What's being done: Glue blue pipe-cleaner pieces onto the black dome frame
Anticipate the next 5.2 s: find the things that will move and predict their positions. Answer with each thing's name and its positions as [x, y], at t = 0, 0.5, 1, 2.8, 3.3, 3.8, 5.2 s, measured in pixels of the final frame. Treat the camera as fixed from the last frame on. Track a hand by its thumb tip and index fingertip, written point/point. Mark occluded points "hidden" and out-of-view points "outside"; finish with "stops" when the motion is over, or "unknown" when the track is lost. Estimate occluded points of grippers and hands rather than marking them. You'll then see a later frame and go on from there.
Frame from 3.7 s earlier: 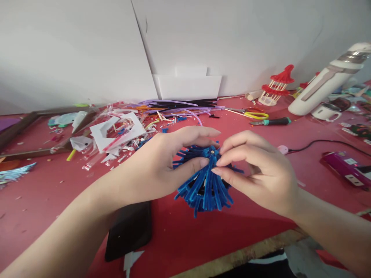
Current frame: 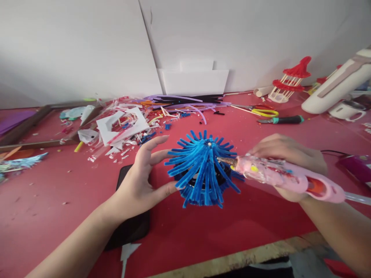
blue pipe-cleaner dome model: [203, 170] [203, 170] [203, 170] hidden [199, 158] [202, 162] [202, 162]
pink hot glue gun: [281, 176] [281, 180] [283, 183] [272, 139] [261, 144] stops
short blue pipe-cleaner piece: hidden hidden hidden hidden hidden [260, 134] [232, 138]
left hand: [180, 183]/[167, 140] [179, 181]/[171, 145] [179, 183]/[172, 146] unknown
right hand: [264, 171]/[256, 161] [264, 172]/[262, 166] [269, 170]/[266, 169] [276, 139]/[266, 131] [238, 165]/[235, 163] [262, 138]/[264, 142] [213, 142]/[226, 150]

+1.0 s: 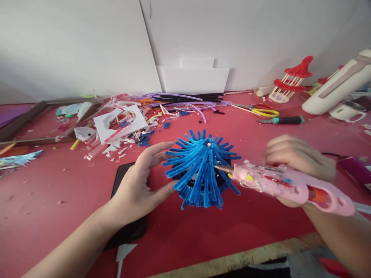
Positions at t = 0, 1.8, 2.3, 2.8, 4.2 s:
blue pipe-cleaner dome model: [202, 171] hidden [197, 158] [200, 162] [200, 162]
pink hot glue gun: [284, 185] [272, 140] [261, 145] stops
short blue pipe-cleaner piece: hidden hidden hidden [260, 134] [232, 138]
right hand: [269, 170]/[266, 170] [275, 139]/[266, 130] [236, 165]/[234, 163] [263, 138]/[264, 142] [212, 142]/[226, 151]

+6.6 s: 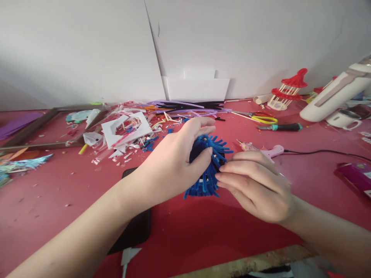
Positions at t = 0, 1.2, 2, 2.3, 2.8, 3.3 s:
left hand: [211, 150]/[216, 126] [215, 148]/[218, 125] [219, 150]/[217, 127] [209, 150]/[219, 131] stops
right hand: [224, 180]/[219, 180] [224, 177]/[219, 178] [227, 188]/[218, 180] [225, 182]/[218, 179] stops

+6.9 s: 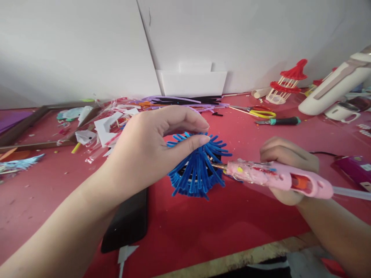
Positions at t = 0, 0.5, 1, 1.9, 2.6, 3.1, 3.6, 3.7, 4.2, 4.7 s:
pink hot glue gun: hidden [282, 180] [272, 164] [262, 147] stops
short blue pipe-cleaner piece: hidden hidden [233, 173] [240, 172] hidden [221, 115] [222, 122] [220, 120] [219, 134] [206, 141]
left hand: [203, 137]/[205, 132] [200, 134]/[204, 127] [206, 141]/[206, 131] [201, 143]/[206, 132] [204, 134]/[210, 129] [195, 119]/[192, 119] [195, 117]/[195, 119] [194, 117]/[194, 119] [186, 124]/[194, 132] [179, 123]/[189, 130]

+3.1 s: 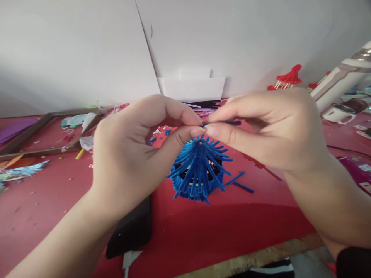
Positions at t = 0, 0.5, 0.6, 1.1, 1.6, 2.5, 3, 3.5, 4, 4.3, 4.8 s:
left hand: [198, 126]/[195, 126] [197, 124]/[198, 126] [197, 124]/[197, 125] [189, 130]/[197, 137] [183, 129]/[192, 136] [155, 92]/[167, 80] [203, 137]/[206, 124] [208, 143]/[208, 127] [206, 152]/[210, 129] [207, 152]/[209, 130] [210, 153]/[210, 130]
right hand: [208, 130]/[208, 136] [207, 132]/[207, 133] [206, 134]/[206, 132] [208, 154]/[213, 150] [220, 156]/[214, 157] unknown

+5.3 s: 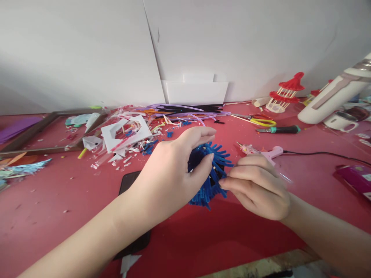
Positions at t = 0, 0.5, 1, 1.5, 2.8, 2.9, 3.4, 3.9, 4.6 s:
pink hot glue gun: [259, 153] [259, 153] [259, 153] [259, 153] hidden hidden hidden [262, 155] [286, 159]
short blue pipe-cleaner piece: hidden hidden [236, 182] [238, 145] hidden hidden hidden [147, 111] [146, 134]
left hand: [212, 155]/[215, 136] [212, 149]/[216, 136] [205, 148]/[209, 141] [201, 145]/[212, 137] [197, 143]/[207, 155] [197, 145]/[206, 156] [194, 142]/[201, 153] [145, 127]/[139, 130] [150, 160]/[152, 153]
right hand: [231, 181]/[222, 185] [234, 179]/[228, 181] [240, 177]/[237, 182] [247, 148]/[245, 149] [223, 164]/[234, 169] [226, 165]/[236, 172] [253, 156]/[254, 164] [268, 160]/[251, 148] [263, 158]/[258, 150]

